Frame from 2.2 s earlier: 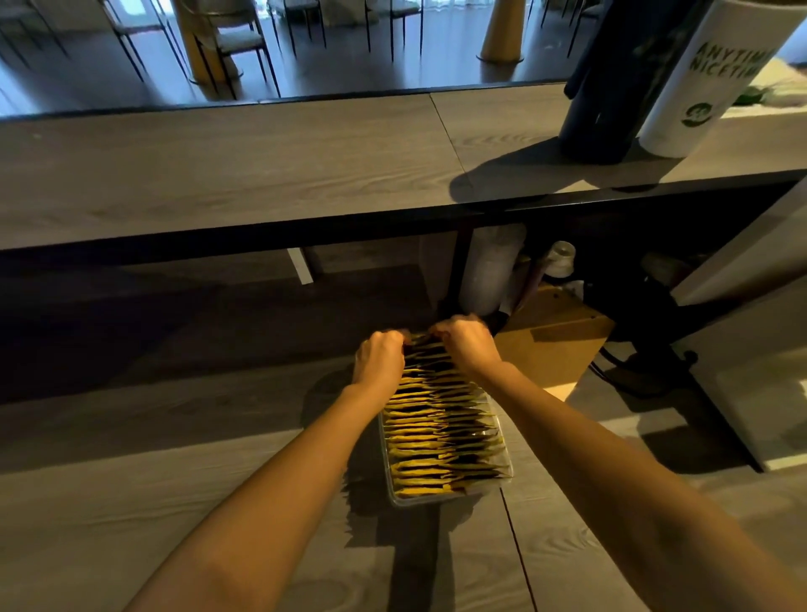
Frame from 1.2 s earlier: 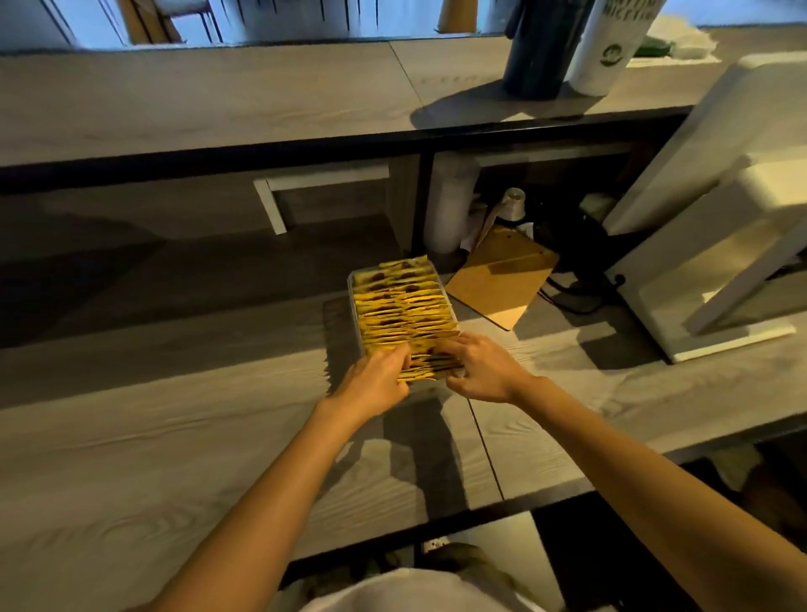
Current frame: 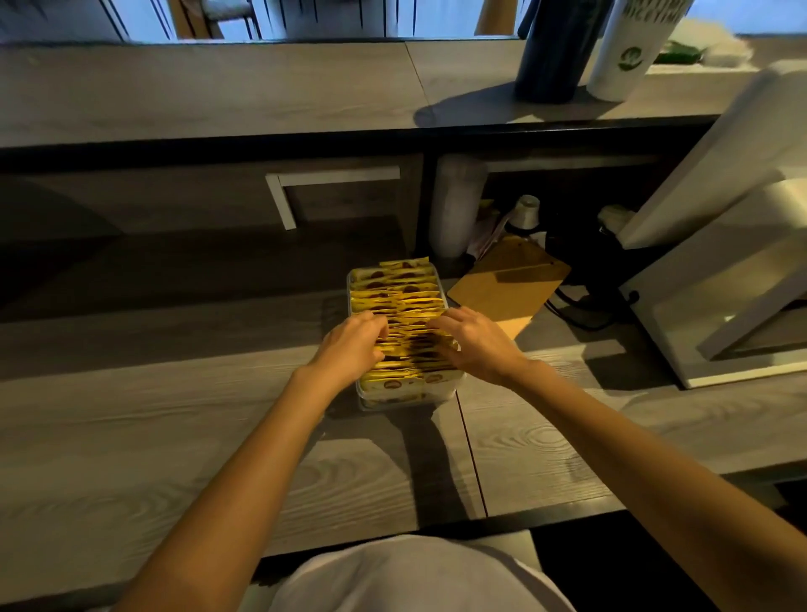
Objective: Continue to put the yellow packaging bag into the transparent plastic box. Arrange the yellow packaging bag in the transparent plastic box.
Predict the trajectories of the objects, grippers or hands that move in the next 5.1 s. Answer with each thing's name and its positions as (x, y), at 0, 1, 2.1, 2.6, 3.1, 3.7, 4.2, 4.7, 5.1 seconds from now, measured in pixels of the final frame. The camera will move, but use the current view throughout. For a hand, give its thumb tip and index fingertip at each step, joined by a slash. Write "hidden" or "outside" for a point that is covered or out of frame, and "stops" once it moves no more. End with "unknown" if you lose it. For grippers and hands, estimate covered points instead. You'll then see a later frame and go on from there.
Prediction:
left hand: (385, 350)/(388, 333) (389, 355)/(392, 342) (385, 325)/(392, 307) (379, 316)/(393, 307) (369, 289)/(381, 271) (374, 294)/(387, 283) (379, 276)/(384, 262) (368, 273)/(373, 258) (371, 274)/(379, 272)
right hand: (433, 345)/(423, 326) (424, 350)/(417, 338) (426, 325)/(418, 308) (416, 309)/(411, 298) (420, 289)/(418, 283) (417, 287)/(407, 273) (413, 277)/(411, 257) (411, 266)/(408, 254) (410, 269)/(405, 271)

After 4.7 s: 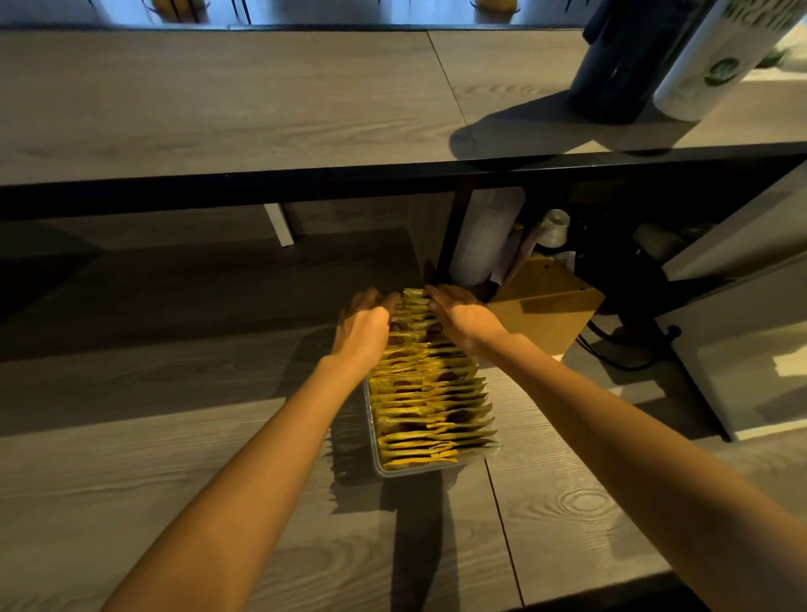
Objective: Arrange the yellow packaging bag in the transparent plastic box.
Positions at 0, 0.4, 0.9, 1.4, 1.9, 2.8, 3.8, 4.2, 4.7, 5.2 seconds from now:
transparent plastic box: (426, 391) (426, 391) (426, 391) (426, 391) (426, 391) (426, 391) (420, 386) (405, 373) (394, 337) (395, 343)
bunch of yellow packets: (427, 381) (428, 384) (425, 380) (424, 377) (425, 376) (418, 374) (423, 374) (406, 361) (395, 324) (396, 328)
left hand: (383, 315)/(387, 294) (385, 314)/(392, 307) (385, 308)/(388, 288) (409, 342)/(401, 320) (406, 326)/(394, 288) (415, 385)/(395, 344) (382, 450)/(376, 431) (362, 431)/(362, 422) (353, 386)/(351, 375) (352, 370)/(340, 356)
right hand: (432, 305)/(427, 287) (430, 308)/(423, 307) (429, 293)/(421, 281) (428, 337)/(431, 308) (427, 326)/(427, 287) (441, 386)/(443, 344) (479, 443)/(466, 407) (460, 425)/(449, 390) (440, 388)/(434, 352) (456, 378)/(468, 370)

